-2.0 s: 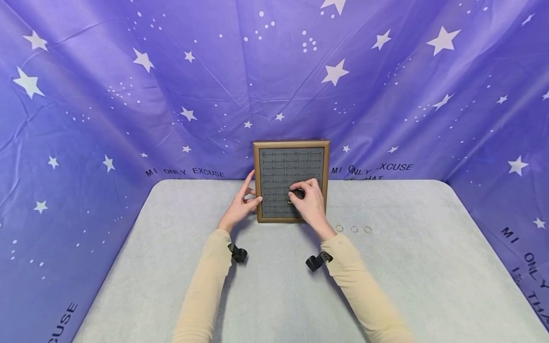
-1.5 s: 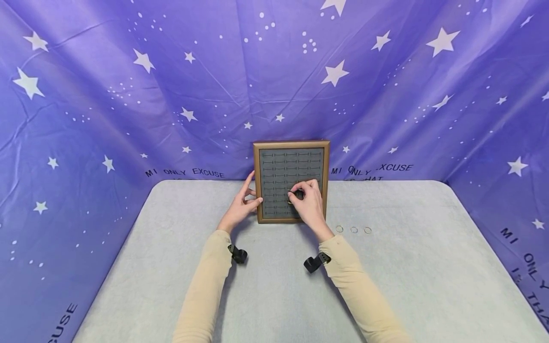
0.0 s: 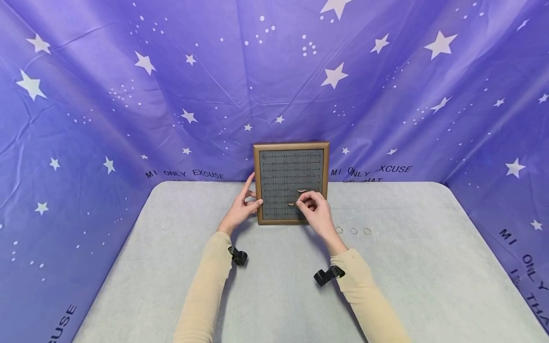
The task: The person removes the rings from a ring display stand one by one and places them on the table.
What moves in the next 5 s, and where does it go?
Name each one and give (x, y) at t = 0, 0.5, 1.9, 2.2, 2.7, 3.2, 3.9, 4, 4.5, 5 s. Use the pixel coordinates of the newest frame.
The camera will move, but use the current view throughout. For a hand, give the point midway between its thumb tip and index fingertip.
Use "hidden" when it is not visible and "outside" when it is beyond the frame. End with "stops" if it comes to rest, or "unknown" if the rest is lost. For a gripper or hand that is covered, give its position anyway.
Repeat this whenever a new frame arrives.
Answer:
thin metal ring: (297, 202) (308, 208) (334, 226) (341, 233) stops
right hand: (304, 202) (314, 210) (342, 230) (349, 235) (348, 240) (348, 241) (343, 231) (340, 228) (328, 209) (314, 195)

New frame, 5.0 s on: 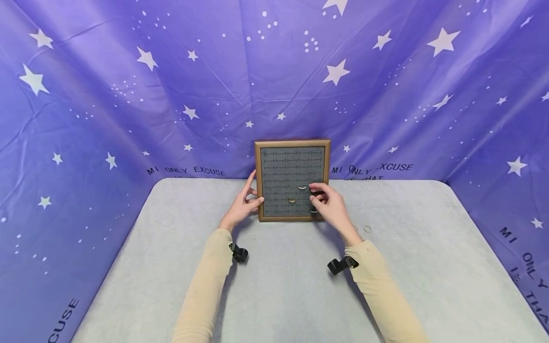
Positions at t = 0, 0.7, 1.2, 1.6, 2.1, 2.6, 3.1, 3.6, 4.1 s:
silver ring: (303, 188) (303, 188) (301, 188) (301, 190) (302, 189) (304, 199) (310, 202) (318, 206) (325, 209)
right hand: (315, 193) (308, 191) (304, 190) (306, 192) (308, 194) (310, 201) (316, 206) (323, 208) (331, 212)

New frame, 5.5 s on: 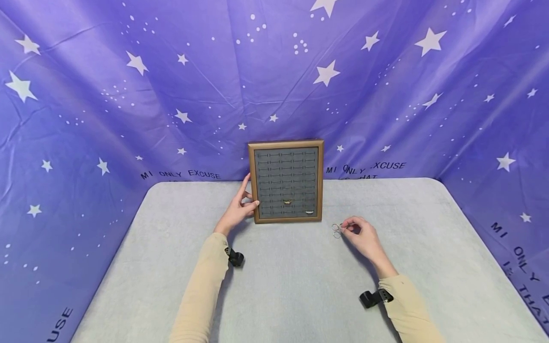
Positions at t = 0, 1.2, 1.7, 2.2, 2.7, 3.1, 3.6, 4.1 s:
silver ring: (341, 225) (351, 235) stops
right hand: (347, 230) (358, 238) (358, 238) (357, 235) (347, 223) (330, 222) (308, 215) (295, 206)

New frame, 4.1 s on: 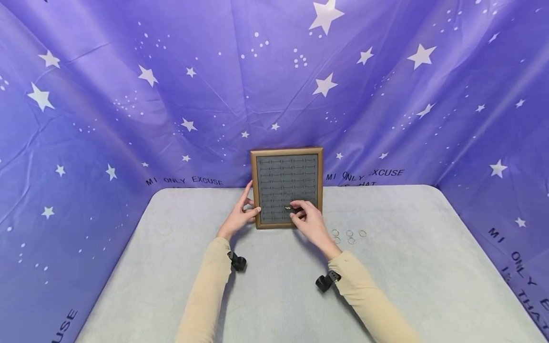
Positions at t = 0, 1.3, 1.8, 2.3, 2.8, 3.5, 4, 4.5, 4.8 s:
gold ring: (288, 208) (289, 210) (295, 211) (302, 214) (309, 217) (321, 223) (331, 224) (341, 230) (350, 233)
right hand: (295, 210) (293, 214) (299, 214) (307, 216) (315, 219) (327, 227) (338, 230) (348, 235) (357, 236)

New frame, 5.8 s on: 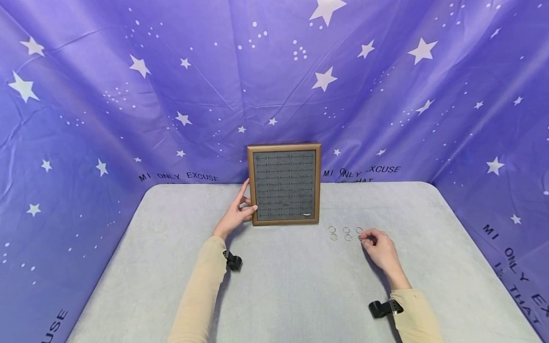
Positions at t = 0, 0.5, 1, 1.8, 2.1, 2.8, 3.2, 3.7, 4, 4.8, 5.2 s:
bright silver ring: (307, 214) (307, 214) (307, 214) (307, 214) (307, 214) (307, 215) (306, 215) (307, 217) (308, 218) (315, 224) (323, 228)
right hand: (369, 241) (366, 236) (351, 232) (329, 226) (319, 222) (312, 217) (310, 218) (311, 220) (312, 220) (321, 227) (328, 233)

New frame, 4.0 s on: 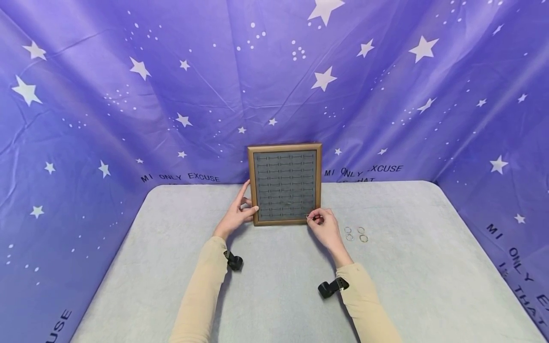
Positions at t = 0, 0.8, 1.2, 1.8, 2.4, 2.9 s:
bright silver ring: (309, 218) (316, 224) (324, 229) (330, 234) (336, 242) (337, 246)
right hand: (313, 220) (322, 227) (329, 233) (336, 237) (341, 245) (342, 248)

